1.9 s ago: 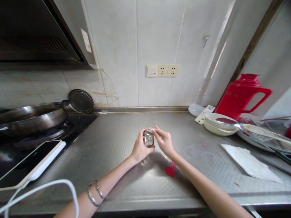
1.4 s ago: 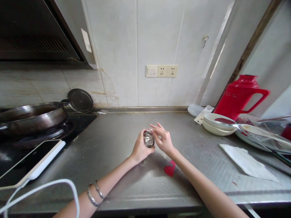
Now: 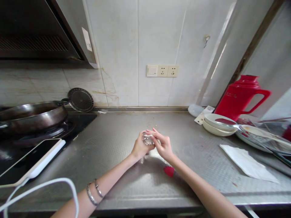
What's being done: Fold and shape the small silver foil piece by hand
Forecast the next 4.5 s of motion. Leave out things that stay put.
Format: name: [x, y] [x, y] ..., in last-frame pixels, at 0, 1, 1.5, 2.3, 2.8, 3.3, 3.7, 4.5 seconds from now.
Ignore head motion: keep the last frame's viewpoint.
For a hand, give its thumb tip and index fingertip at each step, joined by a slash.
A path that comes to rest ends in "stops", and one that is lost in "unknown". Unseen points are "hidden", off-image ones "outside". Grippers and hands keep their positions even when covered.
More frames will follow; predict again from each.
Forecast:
small white wipe: [147, 135] [150, 131] [151, 129] [143, 139] [145, 137] [146, 134] [150, 129] [150, 126]
right hand: [151, 137]/[146, 135] [154, 133]/[149, 133] [154, 132]/[150, 132] [149, 140]/[142, 139] [150, 138]/[144, 138] [152, 136]/[146, 135] [153, 133]/[148, 130] [148, 143]/[148, 127]

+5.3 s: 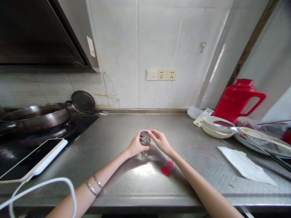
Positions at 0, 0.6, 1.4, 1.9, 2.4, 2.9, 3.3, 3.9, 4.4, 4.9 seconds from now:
left hand: [151, 147]/[145, 131] [152, 147]/[145, 132] [152, 148]/[146, 132] [150, 146]/[144, 130] [149, 145]/[144, 129] [151, 148]/[147, 130] [152, 149]/[147, 131] [153, 150]/[149, 133] [152, 147]/[149, 134] [152, 146]/[150, 136]

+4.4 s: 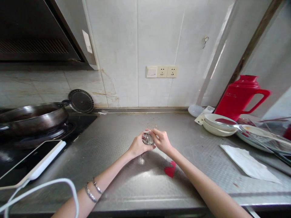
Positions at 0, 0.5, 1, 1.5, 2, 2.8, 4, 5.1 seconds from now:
left hand: [154, 147]/[151, 134] [155, 146]/[152, 136] [155, 145]/[152, 136] [153, 139]/[150, 135] [154, 140]/[150, 135] [155, 143]/[151, 137] [151, 138]/[152, 133] [154, 146]/[146, 130]
right hand: [150, 133]/[146, 135] [151, 132]/[147, 135] [151, 130]/[147, 133] [154, 133]/[148, 132] [155, 133]/[150, 133] [155, 131]/[151, 134] [148, 144]/[147, 129] [152, 132]/[148, 133]

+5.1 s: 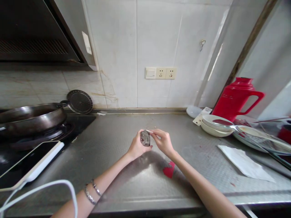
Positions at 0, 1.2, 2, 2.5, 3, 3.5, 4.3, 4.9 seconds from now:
small shiny silver piece: [145, 138] [147, 141] [148, 141] [151, 142] [149, 140] [147, 137] [146, 138] [146, 141]
left hand: [152, 147]/[145, 131] [155, 149]/[147, 134] [155, 149]/[148, 133] [156, 153]/[150, 134] unknown
right hand: [151, 133]/[147, 134] [150, 136]/[146, 139] [150, 136]/[144, 136] [155, 129]/[151, 132] [151, 136]/[147, 139] [153, 131]/[148, 129] [152, 137]/[147, 135] [151, 140]/[143, 137]

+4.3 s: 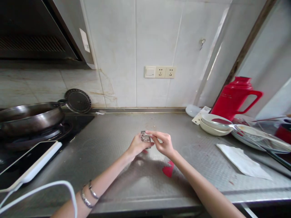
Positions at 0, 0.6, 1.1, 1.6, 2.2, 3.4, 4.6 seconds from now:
small white wipe: [147, 134] [147, 132] [146, 130] [147, 129] [149, 127] [150, 128] [154, 125]
left hand: [154, 143]/[151, 138] [152, 148]/[149, 134] [153, 147]/[147, 132] [152, 147]/[147, 133] [152, 140]/[149, 130] [151, 146]/[144, 128] [152, 148]/[146, 131]
right hand: [152, 136]/[146, 135] [150, 140]/[142, 136] [153, 135]/[146, 132] [149, 143]/[140, 140] [152, 134]/[147, 127] [149, 131]/[146, 130] [158, 127]/[156, 132]

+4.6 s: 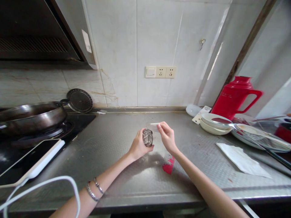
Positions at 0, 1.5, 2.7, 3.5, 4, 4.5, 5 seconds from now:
small shiny silver piece: [148, 137] [148, 139] [145, 136] [142, 133] [148, 139] [146, 135] [147, 136]
small white wipe: [155, 124] [146, 133] [148, 131] [142, 132] [144, 133] [146, 131] [148, 129]
left hand: [153, 146]/[147, 130] [153, 146]/[148, 132] [152, 142]/[146, 132] [150, 139]/[145, 130] [153, 147]/[149, 133] [152, 143]/[148, 132] [154, 143]/[149, 133]
right hand: [159, 125]/[156, 131] [151, 134]/[145, 134] [152, 133]/[147, 133] [148, 137]/[142, 136] [150, 136]/[142, 133] [148, 140]/[141, 140] [151, 132]/[146, 130]

